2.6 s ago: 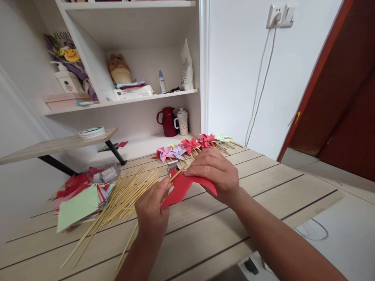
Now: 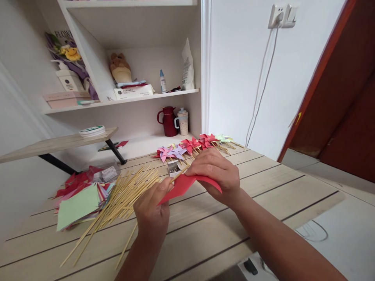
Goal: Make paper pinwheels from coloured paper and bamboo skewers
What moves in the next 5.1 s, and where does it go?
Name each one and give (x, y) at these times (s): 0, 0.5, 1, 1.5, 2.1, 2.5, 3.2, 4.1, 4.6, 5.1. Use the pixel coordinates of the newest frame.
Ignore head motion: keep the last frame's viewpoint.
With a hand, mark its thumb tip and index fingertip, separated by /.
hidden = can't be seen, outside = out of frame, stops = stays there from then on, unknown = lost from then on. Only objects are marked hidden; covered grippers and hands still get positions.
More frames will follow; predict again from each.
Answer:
red paper pinwheel: (187, 183) (187, 183) (187, 184) (188, 185) (185, 184) (185, 189) (185, 188) (181, 175) stops
bamboo skewer: (173, 179) (173, 179) (174, 179) (173, 181) (172, 181) (171, 183) (172, 185) (169, 188) (170, 186) (172, 186)
left hand: (167, 188)/(175, 178) (167, 188)/(174, 179) (167, 188)/(174, 180) (167, 187)/(170, 180) (166, 187)/(168, 180) (167, 188)/(167, 182) (167, 189)/(169, 183) stops
right hand: (194, 175)/(186, 176) (194, 176)/(185, 176) (193, 175)/(185, 175) (193, 176)/(187, 177) (190, 174)/(186, 161) (192, 174)/(184, 169) (192, 172)/(185, 172) (187, 174)/(184, 171) (187, 171)/(183, 170) (189, 167)/(184, 168)

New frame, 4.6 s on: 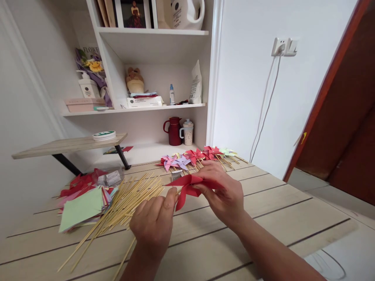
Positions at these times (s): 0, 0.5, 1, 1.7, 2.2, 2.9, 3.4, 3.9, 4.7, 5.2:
red paper pinwheel: (190, 185) (191, 185) (195, 198) (195, 193) (192, 192) (190, 188) (165, 168) (153, 169) (147, 172) (152, 165)
bamboo skewer: (178, 195) (179, 195) (180, 197) (180, 192) (179, 191) (179, 190) (166, 194) (159, 207) (163, 204) (165, 195)
left hand: (173, 195)/(176, 190) (176, 196)/(177, 192) (169, 197)/(174, 190) (169, 194)/(175, 188) (171, 194)/(176, 189) (175, 193)/(178, 191) (166, 182)/(169, 183) (162, 182)/(163, 183) (160, 183)/(161, 183) (160, 180)/(161, 182)
right hand: (196, 182)/(192, 180) (197, 179)/(193, 179) (196, 185)/(202, 171) (199, 180)/(196, 178) (201, 178)/(194, 182) (198, 177)/(194, 181) (195, 172)/(204, 150) (166, 198)/(169, 187) (159, 217)/(165, 213) (164, 208)/(169, 207)

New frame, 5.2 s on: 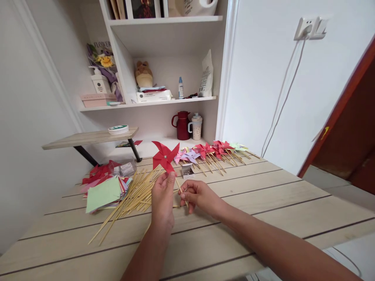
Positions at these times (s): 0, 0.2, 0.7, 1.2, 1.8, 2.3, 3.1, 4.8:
red paper pinwheel: (165, 157) (162, 161) (163, 160) (167, 154) (191, 132) (226, 120) (239, 136) (238, 142)
bamboo skewer: (178, 185) (177, 188) (177, 185) (179, 180) (194, 158) (226, 140) (248, 151) (253, 151)
left hand: (173, 170)/(174, 173) (175, 171)/(175, 176) (168, 170)/(172, 176) (160, 169)/(157, 167) (183, 179)/(187, 179) (197, 188)/(198, 189) (209, 216)/(209, 225) (200, 222)/(207, 221)
right hand: (178, 196)/(182, 195) (177, 199)/(180, 199) (178, 198)/(181, 199) (178, 193)/(182, 193) (192, 171)/(191, 167) (224, 151)/(226, 146) (254, 160)/(250, 159) (266, 148)/(265, 149)

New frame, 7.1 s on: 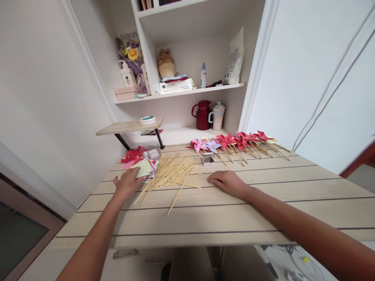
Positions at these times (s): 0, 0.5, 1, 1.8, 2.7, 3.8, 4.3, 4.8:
light green paper square: (142, 168) (142, 170) (153, 156) (216, 153) (210, 166) (205, 160) stops
left hand: (143, 176)/(140, 170) (136, 169)/(138, 175) (160, 158)/(164, 154) (203, 158)/(199, 145) (210, 161)/(209, 157) (201, 160)/(201, 152) (209, 161)/(206, 153) (215, 163)/(207, 156)
right hand: (211, 180)/(208, 184) (211, 180)/(208, 183) (214, 162)/(208, 171) (225, 153)/(227, 144) (219, 161)/(218, 150) (212, 166)/(212, 170) stops

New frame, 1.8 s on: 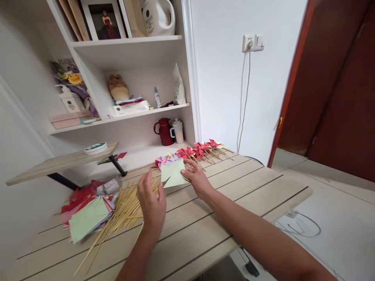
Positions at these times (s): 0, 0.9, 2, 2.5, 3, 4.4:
light green paper square: (174, 173) (170, 189) (164, 183) (167, 184) (165, 184) (178, 176)
left hand: (160, 183)/(154, 170) (167, 184)/(168, 178) (161, 184)/(161, 175) (167, 185)/(164, 175) (172, 185)/(166, 178) (157, 181)/(154, 175)
right hand: (180, 172)/(183, 162) (176, 182)/(176, 169) (171, 189)/(172, 193) (173, 185)/(176, 191) (171, 187)/(175, 193) (179, 178)/(179, 178)

